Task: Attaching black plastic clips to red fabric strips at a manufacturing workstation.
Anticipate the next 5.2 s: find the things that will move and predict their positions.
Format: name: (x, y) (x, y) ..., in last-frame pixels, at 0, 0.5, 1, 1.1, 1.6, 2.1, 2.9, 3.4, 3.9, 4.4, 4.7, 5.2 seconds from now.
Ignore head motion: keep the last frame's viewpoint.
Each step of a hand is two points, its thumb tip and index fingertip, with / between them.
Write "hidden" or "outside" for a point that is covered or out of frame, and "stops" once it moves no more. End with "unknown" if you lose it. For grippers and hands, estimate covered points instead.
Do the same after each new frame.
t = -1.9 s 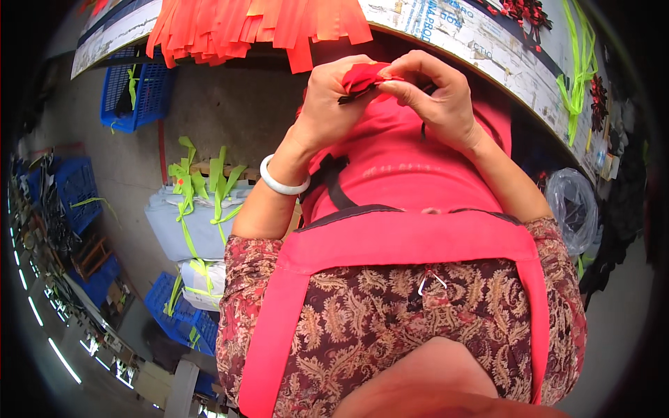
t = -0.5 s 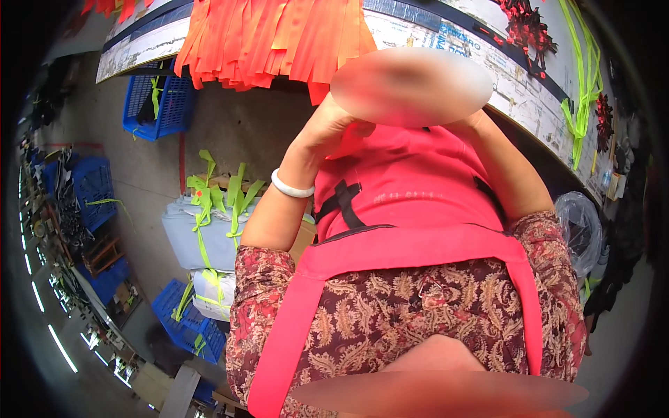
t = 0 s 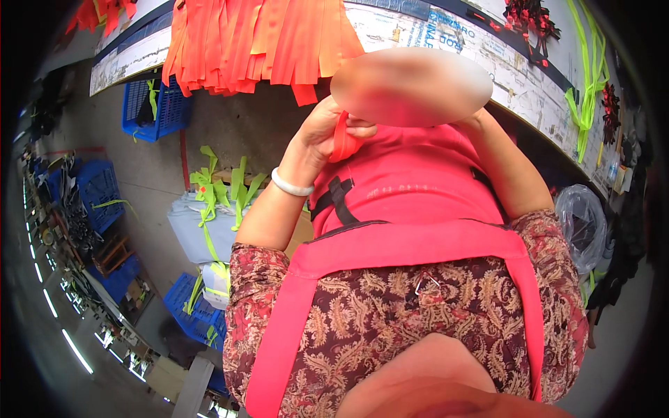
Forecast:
red fabric zipper strip: (343, 138) (368, 115) (367, 122) (368, 123) (379, 123) (374, 124) (373, 129) (372, 124) (374, 129) (371, 132) (368, 130) (373, 122)
red fabric zipper strip: hidden hidden (348, 73) (353, 75) (360, 82) (358, 86) (364, 101) (356, 95) (352, 86) (350, 90) (350, 88) (357, 105)
black clip with red slider: hidden hidden hidden hidden (415, 105) (403, 105) (386, 106) (398, 114) (390, 117) (384, 123) (384, 112) (387, 119)
left hand: (359, 91)/(374, 100) (371, 74)/(394, 88) (378, 86)/(381, 85) (380, 87)/(381, 88) (390, 90)/(391, 92) (386, 91)/(391, 86) (382, 107)/(387, 102) (384, 100)/(387, 92) (380, 97)/(387, 95) (377, 103)/(382, 101) (380, 101)/(385, 95) (376, 108)/(382, 100)
right hand: (379, 80)/(376, 84) (398, 76)/(391, 82) (391, 83)/(392, 86) (392, 89)/(395, 91) (405, 81)/(403, 95) (399, 94)/(397, 87) (395, 104)/(392, 98) (413, 112)/(412, 99) (403, 99)/(397, 98) (397, 108)/(396, 110) (394, 99)/(391, 98) (382, 110)/(384, 101)

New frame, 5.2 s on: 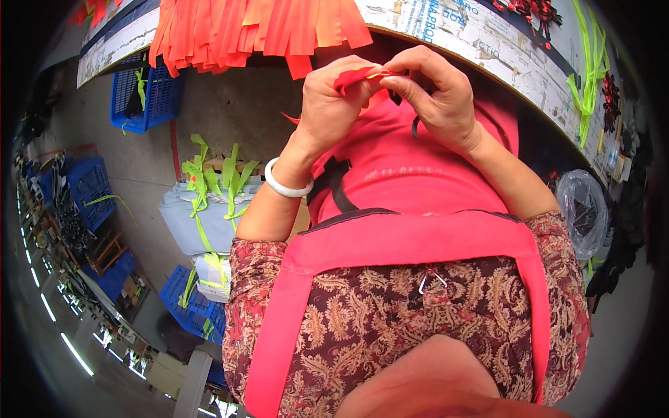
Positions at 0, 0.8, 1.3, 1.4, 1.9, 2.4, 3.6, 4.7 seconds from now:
red fabric zipper strip: (374, 99) (357, 121) (355, 120) (352, 121) (328, 67) hidden hidden hidden
red fabric zipper strip: (353, 77) (352, 94) (336, 77) (336, 82) (226, 36) (229, 85) (351, 94) (369, 123)
black clip with red slider: (393, 95) (369, 114) (371, 106) (368, 107) (332, 83) hidden hidden hidden
left hand: (378, 82)/(385, 71) (370, 96)/(378, 91) (369, 93)/(370, 89) (369, 92)/(369, 87) (282, 23)/(285, 11) (269, 64)/(281, 59) (362, 79)/(353, 81) (385, 91)/(391, 93)
right hand: (387, 84)/(389, 73) (371, 97)/(373, 88) (383, 92)/(384, 86) (381, 94)/(382, 86) (348, 64)/(339, 46) outside (370, 85)/(370, 96) (403, 62)/(388, 64)

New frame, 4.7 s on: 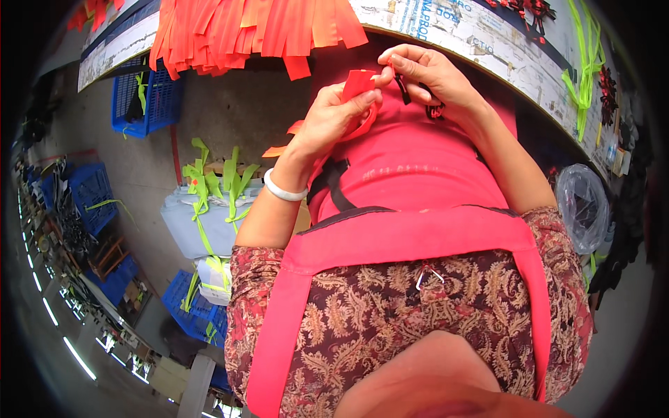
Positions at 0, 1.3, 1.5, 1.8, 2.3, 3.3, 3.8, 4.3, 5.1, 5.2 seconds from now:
red fabric zipper strip: (362, 121) (338, 121) (342, 120) (335, 122) (332, 129) (331, 109) (331, 115) stops
red fabric zipper strip: (358, 84) (325, 68) (316, 69) (311, 71) (321, 85) (321, 99) (322, 100) (328, 97) stops
black clip with red slider: (401, 86) (384, 79) (375, 93) (362, 101) (363, 123) (358, 109) (355, 113) (360, 111) (354, 113) (355, 114)
left hand: (376, 90)/(382, 92) (357, 73)/(364, 65) (350, 74)/(359, 69) (345, 76)/(354, 73) (353, 94)/(358, 94) (349, 101)/(351, 89) (342, 102)/(348, 91) (346, 99)/(353, 89) (343, 101)/(347, 97) (344, 102)/(348, 100)
right hand: (393, 62)/(379, 64) (384, 65)/(376, 65) (378, 80)/(371, 81) (372, 84)/(370, 84) (371, 102)/(371, 102) (349, 101)/(349, 89) (344, 103)/(345, 91) (348, 99)/(351, 90) (344, 101)/(345, 93) (344, 100)/(345, 92)

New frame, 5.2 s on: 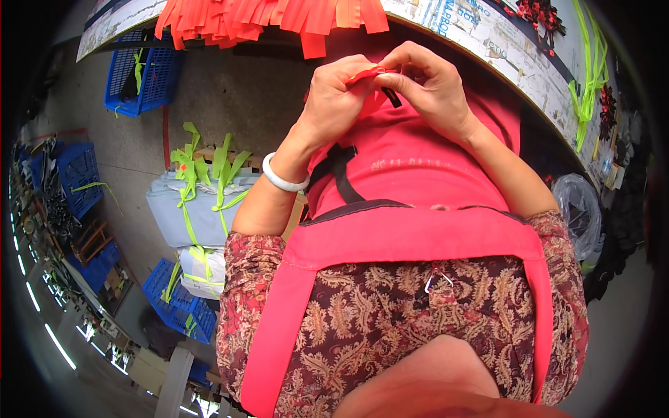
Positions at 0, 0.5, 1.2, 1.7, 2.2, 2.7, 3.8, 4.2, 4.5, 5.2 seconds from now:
red fabric zipper strip: (368, 94) (369, 94) (374, 95) (347, 33) hidden hidden hidden hidden hidden hidden
red fabric zipper strip: (361, 75) (361, 78) (360, 66) (205, 16) (318, 43) (380, 69) (372, 114) (392, 102) (410, 87) (437, 46)
black clip with red slider: (391, 96) (387, 101) (381, 101) (357, 61) hidden hidden hidden hidden hidden hidden
black clip with red slider: hidden hidden hidden hidden hidden hidden hidden (457, 84) (473, 64) (474, 14)
left hand: (379, 83)/(384, 80) (381, 84)/(387, 83) (387, 74)/(389, 72) outside (370, 37)/(376, 37) (386, 43)/(386, 44) (389, 78)/(395, 79) (410, 68)/(416, 70) (430, 57)/(435, 60) (446, 14)/(450, 17)
right hand: (382, 79)/(384, 71) (383, 83)/(387, 73) (390, 85)/(393, 77) (356, 22)/(346, 5) outside (400, 50)/(403, 55) (427, 106)/(419, 102) (454, 64)/(433, 65) (469, 39)/(446, 49) (479, 11)/(457, 7)

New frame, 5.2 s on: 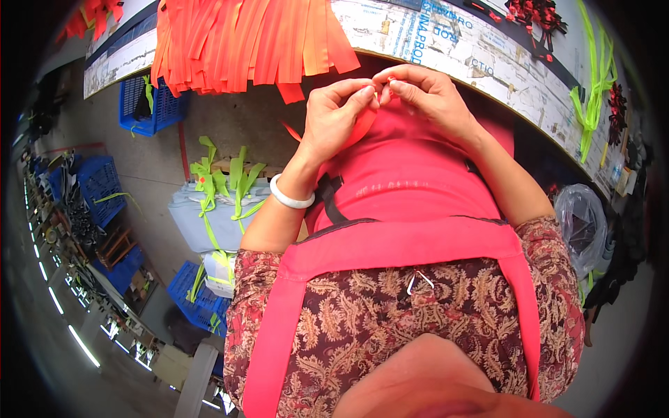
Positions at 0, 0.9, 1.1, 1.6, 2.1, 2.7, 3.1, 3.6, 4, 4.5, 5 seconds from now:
red fabric zipper strip: (361, 125) (353, 136) (351, 142) (351, 139) (347, 126) (348, 138) (336, 148) (329, 148) (324, 153) stops
black clip with red slider: (393, 86) hidden hidden (370, 134) (346, 140) (350, 153) (347, 158) (349, 153) (340, 168) (338, 173) (337, 175)
left hand: (370, 90)/(378, 87) (361, 120)/(366, 114) (360, 113)/(364, 105) (354, 113)/(363, 103) (331, 115)/(342, 107) (331, 127)/(342, 121) (325, 138)/(337, 130) (329, 143)/(337, 133) (331, 150)/(333, 138) (329, 152)/(339, 146) (328, 155)/(337, 150)
right hand: (395, 83)/(379, 81) (370, 124)/(373, 112) (368, 121)/(368, 105) (376, 109)/(369, 106) (357, 121)/(355, 119) (355, 133)/(361, 136) (346, 145)/(353, 146) (337, 137)/(339, 132) (331, 158)/(328, 147) (330, 163)/(329, 154) (331, 165)/(332, 156)

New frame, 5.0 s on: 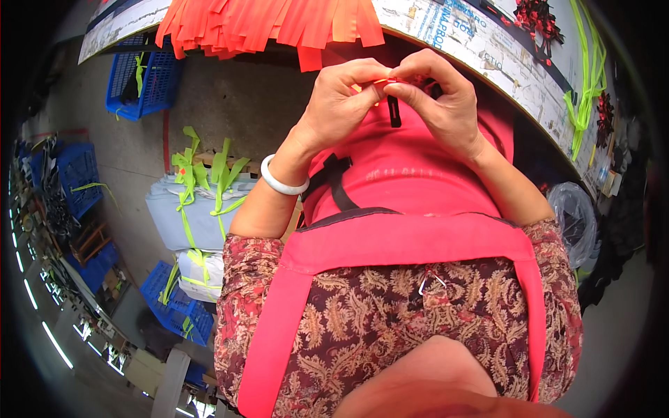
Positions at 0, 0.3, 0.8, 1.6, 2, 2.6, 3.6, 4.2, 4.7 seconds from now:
red fabric zipper strip: (380, 85) (373, 83) (394, 71) (400, 62) (418, 80) hidden hidden hidden hidden
black clip with red slider: (394, 109) (387, 105) (403, 95) (460, 60) (474, 97) hidden hidden hidden hidden
left hand: (381, 86)/(396, 79) (381, 81)/(397, 74) (398, 73)/(408, 67) (456, 57)/(464, 55) (474, 69)/(475, 67) (424, 6)/(426, 1) unknown
right hand: (392, 91)/(396, 78) (389, 86)/(392, 76) (407, 75)/(407, 67) (465, 45)/(467, 50) (482, 68)/(478, 72) unknown

